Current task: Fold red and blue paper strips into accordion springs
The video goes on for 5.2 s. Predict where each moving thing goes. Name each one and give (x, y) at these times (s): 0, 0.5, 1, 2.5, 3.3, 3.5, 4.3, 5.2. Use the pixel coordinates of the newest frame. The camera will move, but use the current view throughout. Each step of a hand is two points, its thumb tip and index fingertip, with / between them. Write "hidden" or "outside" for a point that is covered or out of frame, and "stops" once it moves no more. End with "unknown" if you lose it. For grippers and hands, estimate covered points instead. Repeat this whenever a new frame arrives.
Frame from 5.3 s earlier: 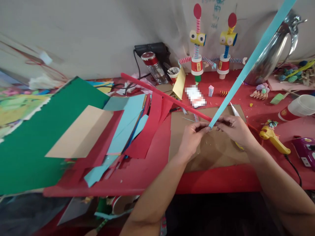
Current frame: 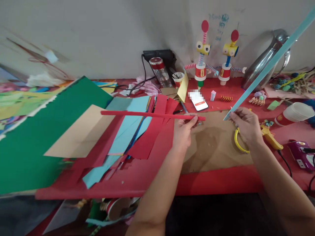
light blue paper strip: (271, 64) (229, 99) (229, 93) (229, 94) (220, 85) (219, 88) (216, 88) (220, 89)
red paper strip: (153, 115) (170, 112) (169, 112) (175, 118) (169, 127) (166, 129) (176, 129) (157, 133)
left hand: (200, 117)/(197, 116) (213, 126)/(211, 125) (214, 126)/(212, 126) (216, 131)/(210, 128) (215, 129)/(210, 127) (216, 131)/(211, 127) (215, 128)/(208, 127) (214, 129)/(211, 126)
right hand: (229, 114)/(231, 115) (221, 121)/(221, 123) (218, 123)/(219, 124) (217, 125)/(219, 126) (216, 128)/(217, 131) (217, 127)/(219, 129) (220, 125)/(219, 130) (216, 128)/(218, 130)

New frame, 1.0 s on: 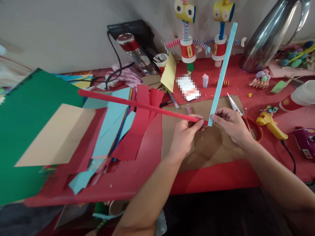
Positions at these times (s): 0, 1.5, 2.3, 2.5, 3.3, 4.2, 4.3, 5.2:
light blue paper strip: (222, 74) (222, 75) (208, 62) (208, 66) (204, 67) (209, 68) (210, 67) (211, 72)
red paper strip: (143, 106) (154, 113) (146, 125) (142, 128) (154, 128) (127, 135) (93, 151) (280, 145)
left hand: (206, 119)/(203, 119) (208, 125)/(202, 121) (207, 122)/(201, 121) (208, 125)/(203, 121) (207, 122)/(198, 121) (207, 123)/(203, 119) (207, 123)/(203, 120) (211, 124)/(205, 121)
right hand: (209, 116)/(212, 116) (209, 118)/(212, 119) (208, 121)/(210, 124) (209, 120)/(212, 123) (213, 117)/(211, 123) (208, 122)/(211, 123) (208, 123)/(210, 124) (207, 125)/(210, 125)

